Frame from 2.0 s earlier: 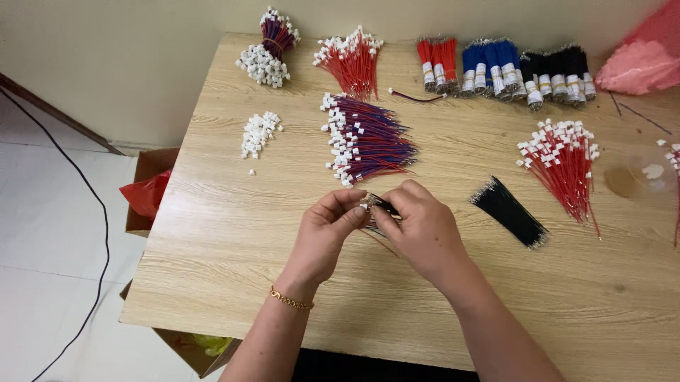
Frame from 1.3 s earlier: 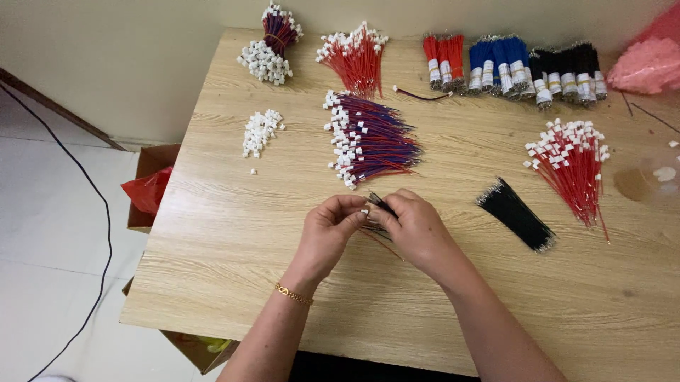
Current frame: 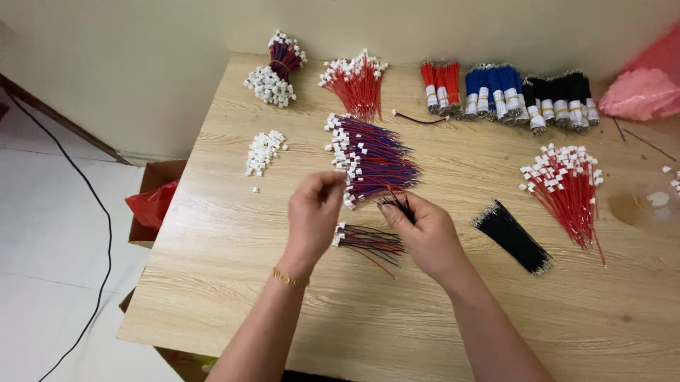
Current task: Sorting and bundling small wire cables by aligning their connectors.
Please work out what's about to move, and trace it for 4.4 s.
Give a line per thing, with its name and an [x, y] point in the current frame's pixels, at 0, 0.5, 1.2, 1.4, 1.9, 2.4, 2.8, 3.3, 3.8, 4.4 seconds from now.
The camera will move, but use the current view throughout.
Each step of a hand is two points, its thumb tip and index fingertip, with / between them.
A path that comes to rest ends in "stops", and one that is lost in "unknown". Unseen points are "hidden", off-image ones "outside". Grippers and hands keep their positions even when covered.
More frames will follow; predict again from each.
small bunch of black wires: [402, 208] [392, 227] [383, 230] [385, 229] [386, 230] [378, 228] [444, 188] [422, 194] [420, 201] [403, 223]
red-blue cable with white connector: [370, 184] [371, 222] [365, 228] [366, 229] [368, 228] [366, 230] [370, 231] hidden hidden hidden
red-blue cable with white connector: hidden hidden hidden hidden hidden hidden hidden [380, 176] [380, 174] [380, 227]
left hand: [342, 185]/[346, 178] [363, 224]/[365, 215] [350, 226]/[353, 210] [353, 227]/[355, 210] [357, 227]/[358, 211] [358, 228]/[358, 213] [345, 219]/[345, 213] [363, 175]/[360, 168] [356, 168]/[360, 163] [371, 227]/[377, 221]
right hand: [386, 206]/[382, 210] [373, 230]/[375, 224] [370, 235]/[373, 230] [373, 235]/[375, 232] [376, 232]/[379, 232] [367, 232]/[370, 228] [428, 181]/[419, 186] [410, 190]/[409, 202] [403, 199]/[402, 201] [382, 226]/[382, 222]

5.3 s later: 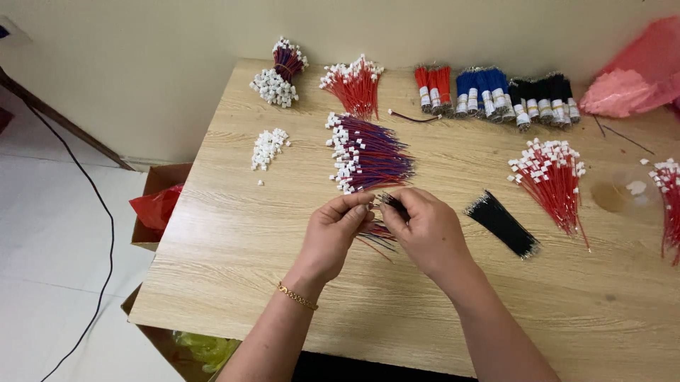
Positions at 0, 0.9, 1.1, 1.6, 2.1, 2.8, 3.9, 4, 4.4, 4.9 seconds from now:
small bunch of black wires: [396, 206] [386, 210] [388, 201] [439, 171] [411, 182] [403, 200] [401, 200] [409, 193] [398, 205] [394, 208]
red-blue cable with white connector: hidden hidden hidden hidden [378, 161] [382, 198] [378, 203] [385, 206] [375, 210] [374, 208]
left hand: [364, 208]/[370, 197] [364, 211]/[369, 203] [366, 210]/[370, 202] [356, 167]/[353, 159] [359, 160]/[355, 155] [374, 199]/[376, 192] [370, 205]/[374, 202] [369, 206]/[374, 203] [359, 202]/[366, 195] [361, 202]/[368, 194]
right hand: [382, 205]/[384, 203] [377, 217]/[379, 210] [381, 200]/[386, 207] [432, 169]/[420, 177] [399, 178]/[396, 188] [384, 201]/[382, 192] [383, 200]/[381, 210] [392, 192]/[386, 206] [381, 210]/[382, 209] [376, 209]/[380, 212]

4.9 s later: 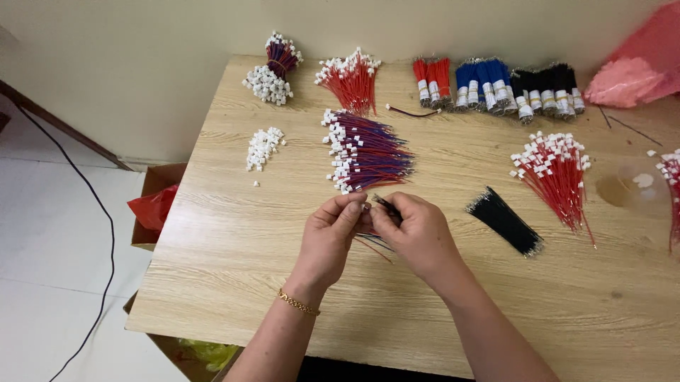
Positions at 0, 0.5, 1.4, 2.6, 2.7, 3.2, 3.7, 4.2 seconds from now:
small bunch of black wires: [390, 210] [397, 192] [393, 191] [388, 208] [387, 207] [379, 210] [434, 170] [401, 191]
red-blue cable with white connector: hidden hidden [368, 177] [369, 211] [369, 211] [368, 216] [371, 213] hidden
left hand: [356, 204]/[364, 195] [351, 208]/[356, 204] [337, 176]/[333, 168] [356, 208]/[359, 198] [355, 210]/[360, 200] [358, 213]/[362, 205] [345, 201]/[340, 197] [339, 182]/[338, 175]
right hand: [371, 212]/[375, 215] [390, 190]/[386, 200] [382, 190]/[379, 186] [373, 210]/[376, 207] [375, 210]/[378, 206] [373, 214]/[373, 209] [427, 170]/[419, 174] [388, 191]/[387, 190]

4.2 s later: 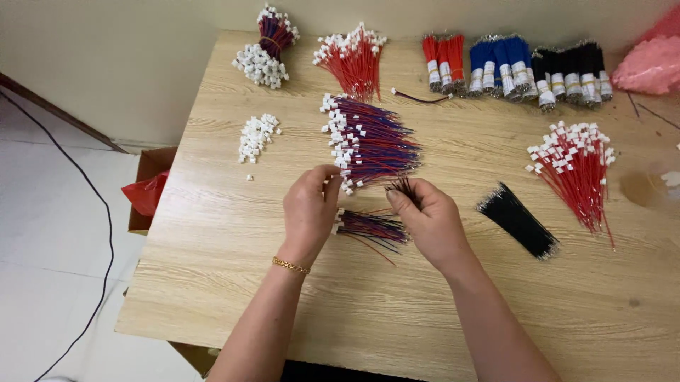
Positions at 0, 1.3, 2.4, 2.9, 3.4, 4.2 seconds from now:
small bunch of black wires: [408, 193] [396, 218] [417, 184] [406, 192] [412, 198] [407, 212]
red-blue cable with white connector: [372, 177] [372, 219] [377, 218] hidden hidden hidden
red-blue cable with white connector: hidden hidden [384, 181] [377, 181] [382, 179] [383, 203]
left hand: [339, 180]/[339, 172] [354, 214]/[362, 205] [365, 189]/[360, 179] [359, 185]/[357, 182] [362, 176]/[362, 168] [371, 209]/[375, 197]
right hand: [394, 193]/[393, 192] [380, 222]/[379, 213] [412, 182]/[408, 189] [396, 192]/[394, 196] [395, 200]/[395, 194] [391, 216]/[389, 208]

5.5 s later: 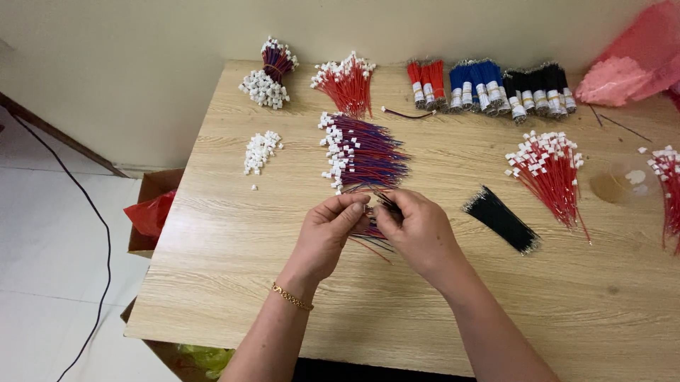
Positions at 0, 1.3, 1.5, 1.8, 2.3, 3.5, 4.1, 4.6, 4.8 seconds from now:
small bunch of black wires: [390, 207] [377, 203] [381, 192] [432, 167] [398, 198] [404, 186] [393, 195] stops
red-blue cable with white connector: hidden hidden hidden hidden [367, 189] [367, 175] [371, 197] [366, 206] [367, 207]
left hand: [358, 205]/[365, 199] [356, 210]/[359, 202] [351, 205]/[354, 199] [342, 218]/[344, 215] [343, 197]/[343, 191] [340, 177]/[342, 169] [362, 202]/[365, 193] [352, 204]/[358, 193] [353, 204]/[361, 195]
right hand: [378, 209]/[380, 205] [367, 206]/[369, 206] [376, 196]/[367, 202] [428, 171]/[419, 175] [386, 201]/[382, 195] [386, 189]/[382, 185] [377, 203]/[378, 199] stops

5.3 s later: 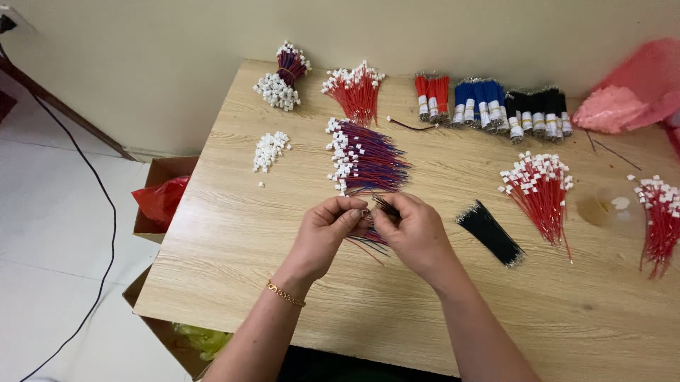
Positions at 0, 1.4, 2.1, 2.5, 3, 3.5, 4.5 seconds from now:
small bunch of black wires: [388, 209] [377, 216] [398, 175] [384, 179] [380, 200] [383, 208] [383, 207]
red-blue cable with white connector: hidden hidden [362, 171] [361, 173] [363, 197] [360, 208] [362, 212]
left hand: [357, 211]/[364, 204] [356, 220]/[359, 212] [338, 183]/[338, 176] [335, 175]/[334, 171] [357, 206]/[356, 194] [355, 209]/[356, 201] [352, 211]/[353, 199]
right hand: [372, 213]/[375, 210] [366, 220]/[368, 220] [391, 176]/[390, 181] [374, 181]/[374, 185] [365, 201]/[365, 198] [366, 212]/[366, 208] [368, 212]/[375, 207]

